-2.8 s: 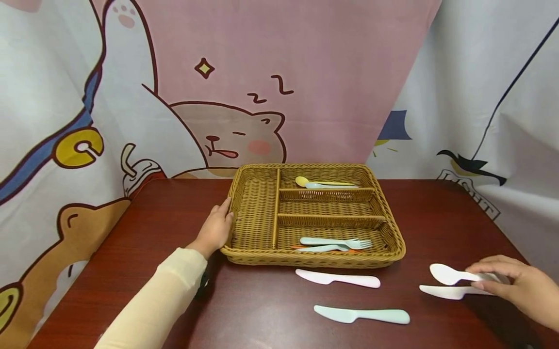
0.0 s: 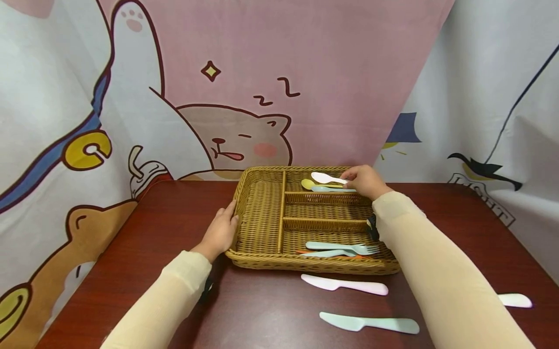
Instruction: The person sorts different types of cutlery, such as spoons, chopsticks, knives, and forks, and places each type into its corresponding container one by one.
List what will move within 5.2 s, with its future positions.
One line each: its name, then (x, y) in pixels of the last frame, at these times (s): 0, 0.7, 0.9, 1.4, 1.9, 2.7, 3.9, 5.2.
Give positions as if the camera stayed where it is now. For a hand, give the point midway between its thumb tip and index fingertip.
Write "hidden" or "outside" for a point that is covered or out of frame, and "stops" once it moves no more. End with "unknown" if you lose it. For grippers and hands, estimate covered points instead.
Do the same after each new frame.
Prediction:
white plastic spoon: (334, 179) (330, 185) (330, 185) (332, 190) (337, 190) stops
right hand: (349, 184) (345, 186) (346, 187) (345, 187) (344, 176) (357, 169) (350, 264) (375, 327)

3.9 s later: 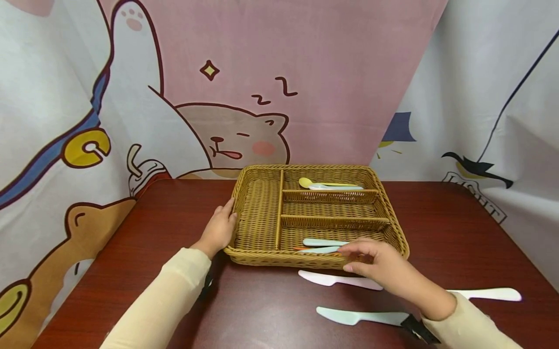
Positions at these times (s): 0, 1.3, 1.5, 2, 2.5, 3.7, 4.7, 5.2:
mint green plastic knife: (364, 316) (364, 316) (364, 318) (366, 322) (347, 302) (274, 209) (252, 193) (248, 200)
right hand: (346, 260) (370, 321) (372, 323) (372, 330) (352, 307) (278, 212) (256, 191) (252, 197)

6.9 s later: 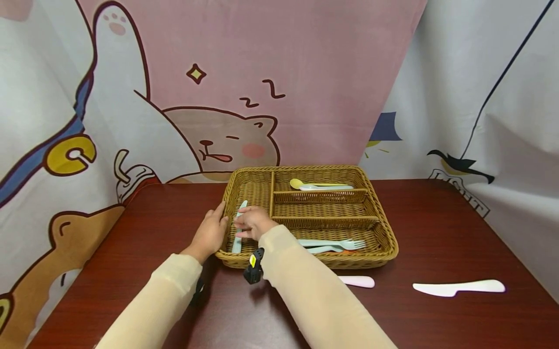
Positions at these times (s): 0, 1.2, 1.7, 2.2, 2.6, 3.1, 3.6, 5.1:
pink plastic knife: (348, 280) (348, 280) (348, 280) (348, 280) (348, 280) (348, 280) (331, 279) (331, 288)
right hand: (242, 215) (250, 192) (267, 225) (291, 254) (307, 272) (331, 279) (338, 281) (344, 290)

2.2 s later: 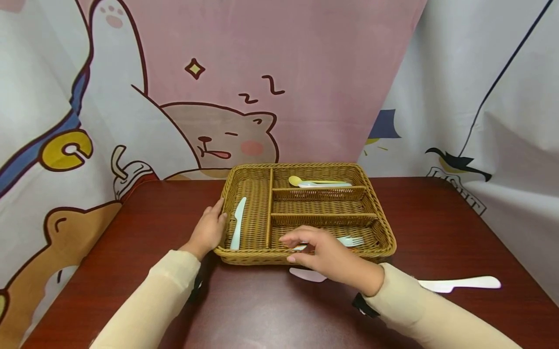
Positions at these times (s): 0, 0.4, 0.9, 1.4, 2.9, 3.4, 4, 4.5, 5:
pink plastic knife: (316, 276) (316, 276) (316, 276) (330, 276) (330, 284) (324, 278) (306, 246) (288, 220) (266, 199)
right hand: (290, 251) (306, 268) (329, 276) (336, 278) (342, 287) (333, 281) (313, 250) (292, 227) (269, 202)

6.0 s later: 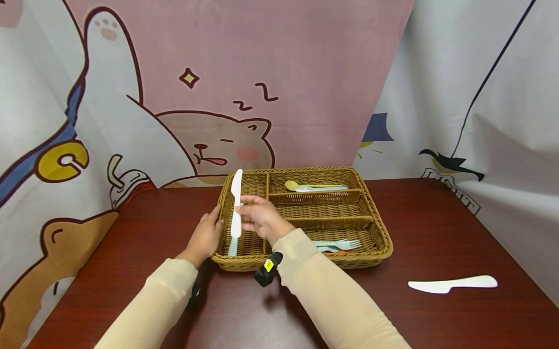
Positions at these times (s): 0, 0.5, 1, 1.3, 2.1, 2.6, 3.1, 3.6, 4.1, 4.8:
pink plastic knife: (237, 204) (232, 213) (233, 217) (234, 221) (232, 230) stops
right hand: (241, 204) (236, 212) (237, 218) (237, 222) (236, 223) (238, 215) (246, 204) (276, 191) (311, 199) (365, 214)

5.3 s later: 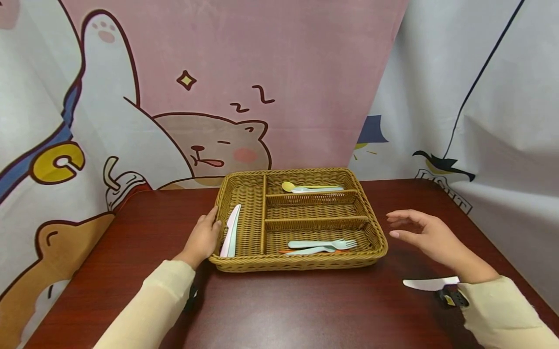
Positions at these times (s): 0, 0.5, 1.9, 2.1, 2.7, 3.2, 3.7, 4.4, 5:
white plastic knife: (446, 281) (446, 281) (452, 284) (452, 284) (452, 286) (453, 284) (458, 268) (437, 236) (412, 218)
right hand: (395, 226) (418, 244) (454, 283) (456, 284) (458, 287) (460, 287) (459, 272) (435, 236) (405, 218)

